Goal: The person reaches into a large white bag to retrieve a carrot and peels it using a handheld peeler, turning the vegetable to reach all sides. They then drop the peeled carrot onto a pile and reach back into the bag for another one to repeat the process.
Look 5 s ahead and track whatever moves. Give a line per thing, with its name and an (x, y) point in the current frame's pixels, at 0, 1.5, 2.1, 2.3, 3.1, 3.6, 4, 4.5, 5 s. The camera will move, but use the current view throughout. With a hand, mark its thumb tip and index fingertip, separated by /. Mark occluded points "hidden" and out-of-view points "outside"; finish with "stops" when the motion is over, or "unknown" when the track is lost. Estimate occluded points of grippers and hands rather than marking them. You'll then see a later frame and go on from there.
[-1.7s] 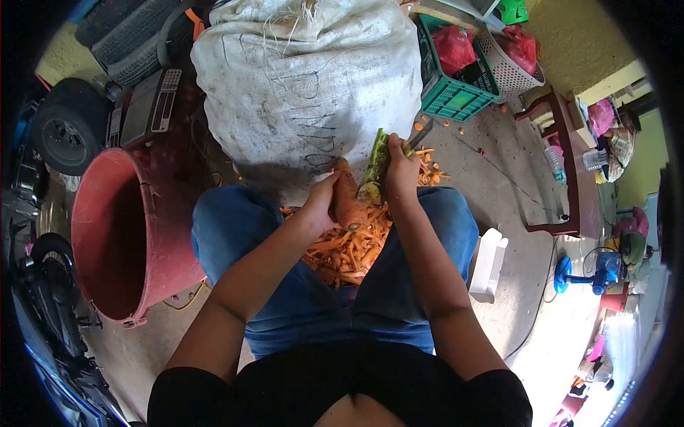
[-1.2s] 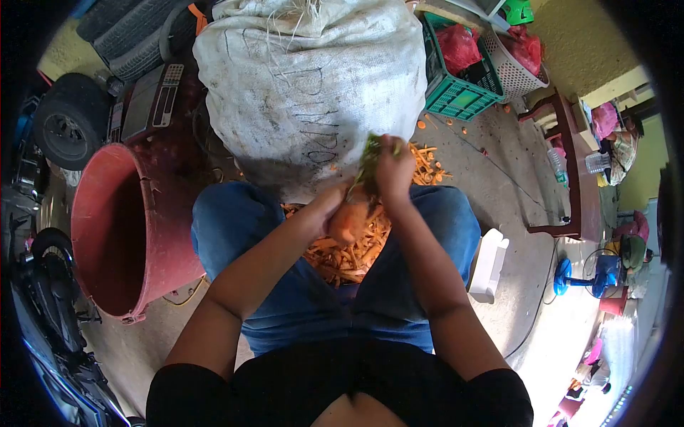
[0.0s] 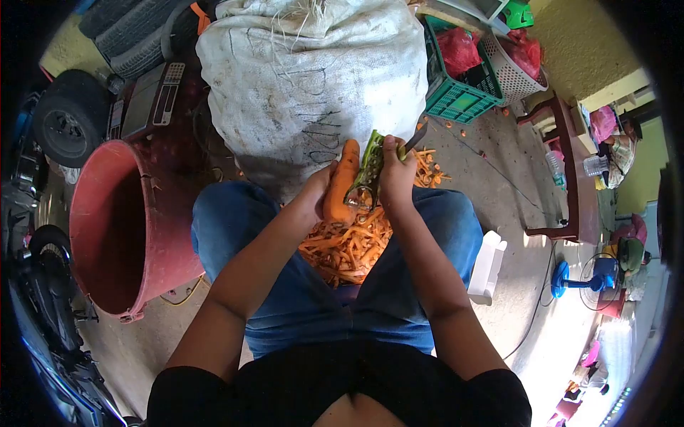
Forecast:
large orange carrot: (342, 185) (357, 208) (342, 211) (356, 213) (341, 199) (358, 209) (344, 207) (344, 179) (354, 206)
green handheld peeler: (368, 171) (436, 149) (361, 176) (416, 151) (361, 182) (403, 150) (445, 147) (364, 174) (430, 143)
small knife with yellow-green handle: (410, 143) (475, 142) (393, 159) (452, 142) (394, 148) (435, 141) (483, 142) (403, 146) (459, 142)
left hand: (342, 161)/(356, 165) (366, 182)/(379, 203) (355, 171)/(368, 181) (364, 181)/(378, 194) (351, 161)/(364, 171) (366, 171)/(375, 186) (354, 170)/(365, 194) (350, 152)/(367, 158) (362, 176)/(376, 195)
right hand: (390, 137)/(381, 143) (463, 132)/(452, 136) (377, 144)/(376, 151) (443, 130)/(436, 137) (375, 145)/(370, 154) (423, 130)/(421, 138) (469, 131)/(458, 136) (380, 142)/(375, 148) (447, 131)/(444, 139)

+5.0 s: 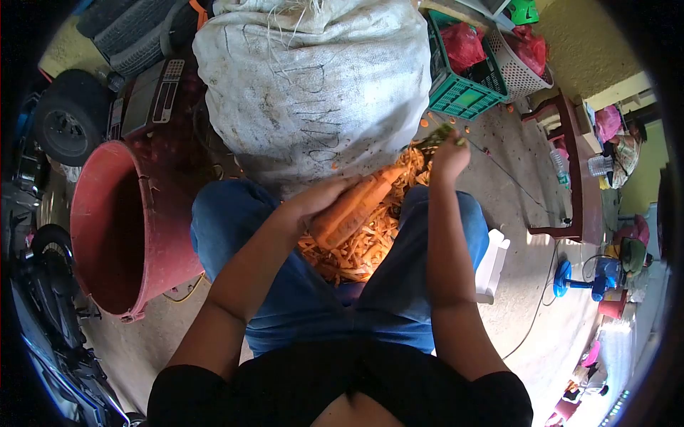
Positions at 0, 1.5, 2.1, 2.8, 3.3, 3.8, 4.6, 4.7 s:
large orange carrot: (354, 208) (346, 205) (346, 188) (353, 186) (359, 207) (361, 213) (357, 181) (355, 182)
green handheld peeler: (433, 142) (367, 173) (362, 177) (396, 158) (397, 147) (439, 147) (400, 153) (399, 154)
small knife with yellow-green handle: (463, 141) (400, 154) (400, 153) (438, 143) (432, 137) (474, 140) (435, 131) (434, 131)
left hand: (361, 176)/(376, 196) (352, 170)/(367, 181) (348, 160)/(363, 173) (355, 162)/(366, 173) (362, 178)/(373, 189) (368, 184)/(382, 192) (358, 161)/(370, 174) (360, 165)/(368, 175)
right hand: (450, 130)/(447, 138) (388, 144)/(388, 140) (383, 141)/(378, 147) (425, 131)/(416, 136) (422, 127)/(418, 133) (462, 131)/(452, 136) (422, 125)/(418, 131) (420, 125)/(414, 130)

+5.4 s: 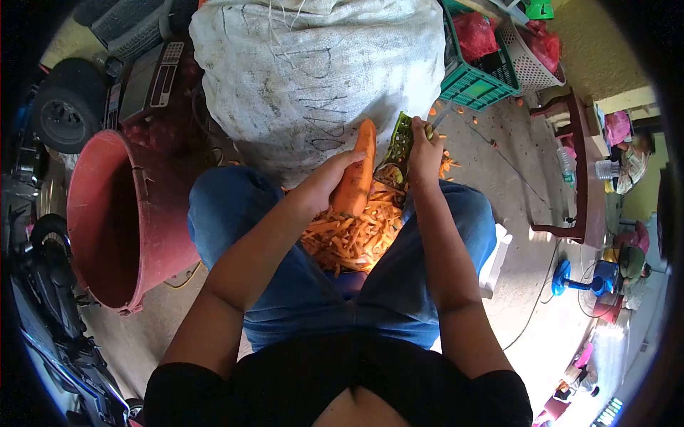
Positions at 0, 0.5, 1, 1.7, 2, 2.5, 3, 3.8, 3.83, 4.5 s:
large orange carrot: (357, 172) (357, 171) (356, 171) (350, 188) (371, 196) (352, 172) (356, 174) (365, 194) stops
green handheld peeler: (398, 148) (394, 148) (399, 145) (367, 170) (449, 134) (405, 140) (378, 160) (437, 133) (430, 132) (448, 138)
small knife with yellow-green handle: (435, 123) (430, 121) (438, 122) (411, 139) (485, 132) (444, 125) (427, 133) (474, 128) (470, 131) (486, 136)
left hand: (363, 155)/(368, 161) (364, 153)/(369, 159) (359, 148)/(372, 162) (357, 152)/(374, 162) (376, 169)/(390, 191) (355, 146)/(370, 161) (359, 144)/(373, 154) (371, 166)/(380, 183) (371, 164)/(381, 182) (376, 176)/(384, 197)
right hand: (417, 119)/(411, 125) (412, 117)/(404, 124) (420, 115)/(410, 120) (387, 133)/(379, 139) (475, 117)/(461, 121) (429, 114)/(422, 121) (404, 124)/(397, 130) (465, 114)/(452, 120) (457, 115)/(444, 121) (481, 122)/(468, 121)

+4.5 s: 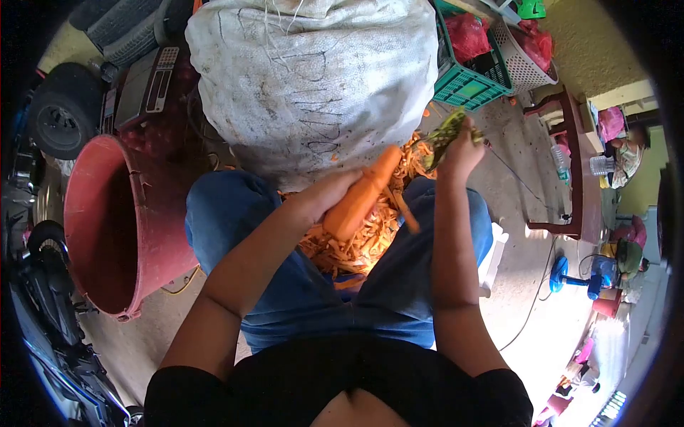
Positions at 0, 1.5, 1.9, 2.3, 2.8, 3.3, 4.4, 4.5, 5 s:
large orange carrot: (361, 195) (360, 197) (349, 179) (352, 176) (355, 197) (353, 190) (357, 201) (364, 202) (355, 201)
green handheld peeler: (442, 138) (416, 131) (430, 141) (388, 155) (385, 148) (444, 138) (386, 148) (435, 134) (371, 158)
small knife with yellow-green handle: (480, 136) (449, 132) (465, 132) (434, 132) (422, 135) (483, 132) (422, 137) (469, 131) (408, 138)
left hand: (373, 177)/(381, 197) (365, 166)/(378, 186) (347, 155)/(365, 171) (347, 156)/(364, 163) (361, 164)/(378, 175) (352, 166)/(367, 185) (360, 164)/(376, 175) (365, 175)/(376, 191) (357, 163)/(374, 175)
right hand: (475, 121)/(461, 121) (439, 117)/(431, 124) (456, 119)/(445, 122) (415, 125)/(405, 130) (414, 120)/(410, 128) (472, 120)/(458, 122) (410, 122)/(407, 127) (460, 118)/(454, 122) (395, 127)/(392, 132)

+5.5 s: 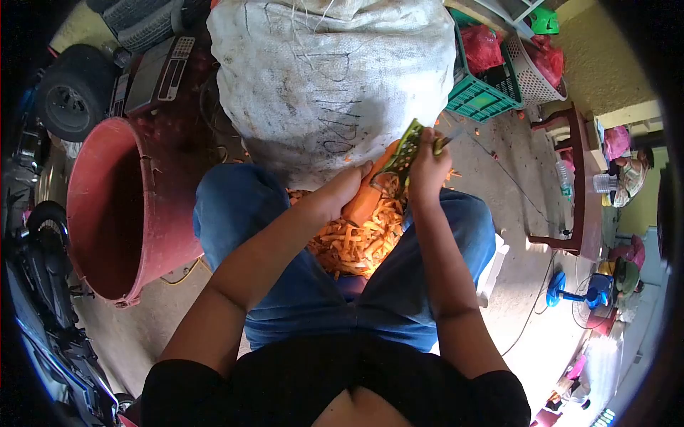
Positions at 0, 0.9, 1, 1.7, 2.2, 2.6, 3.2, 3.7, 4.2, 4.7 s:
large orange carrot: (369, 190) (372, 187) (367, 175) (365, 163) (365, 168) (363, 162) (363, 170) (364, 163) (373, 181) (370, 157)
green handheld peeler: (402, 155) (463, 147) (450, 148) (388, 199) (386, 193) (385, 181) (410, 169) (390, 204) (411, 170) (404, 176)
small knife with yellow-green handle: (445, 141) (501, 147) (487, 149) (376, 161) (376, 158) (385, 150) (422, 135) (376, 165) (420, 130) (412, 138)
left hand: (372, 158)/(385, 172) (373, 166)/(386, 186) (363, 153)/(378, 172) (375, 174)/(375, 157) (372, 181)/(379, 161) (371, 172)/(378, 150) (367, 181)/(380, 160) (366, 177)/(381, 159) (368, 199)/(390, 169) (371, 182)/(372, 154)
right hand: (428, 130)/(420, 135) (489, 135)/(476, 140) (476, 132)/(465, 135) (390, 169)/(394, 164) (389, 160)/(395, 161) (393, 145)/(400, 151) (419, 141)/(425, 148) (388, 172)/(392, 167) (429, 145)/(432, 149) (409, 145)/(416, 151)

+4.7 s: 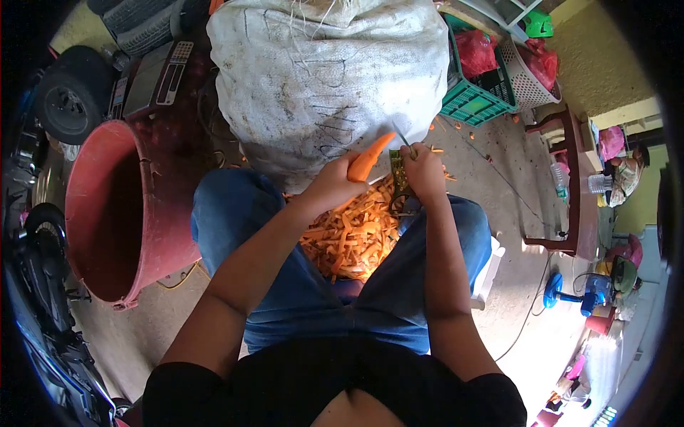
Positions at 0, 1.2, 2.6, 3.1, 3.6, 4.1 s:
large orange carrot: (366, 161) (333, 145) (319, 142) (327, 152) (322, 144) (351, 147)
green handheld peeler: (399, 179) (379, 192) (371, 206) (364, 212) (356, 212) (381, 194)
small knife with yellow-green handle: (406, 142) (379, 153) (364, 171) (358, 178) (357, 178) (394, 151)
left hand: (367, 185)/(367, 158) (352, 150)/(349, 145) (339, 138)/(331, 132) (353, 153)/(346, 149) (334, 143)/(332, 132) (357, 167)/(360, 128)
right hand: (403, 148)/(411, 155) (364, 165)/(361, 175) (348, 180)/(347, 195) (342, 190)/(342, 203) (338, 185)/(340, 199) (374, 160)/(368, 155)

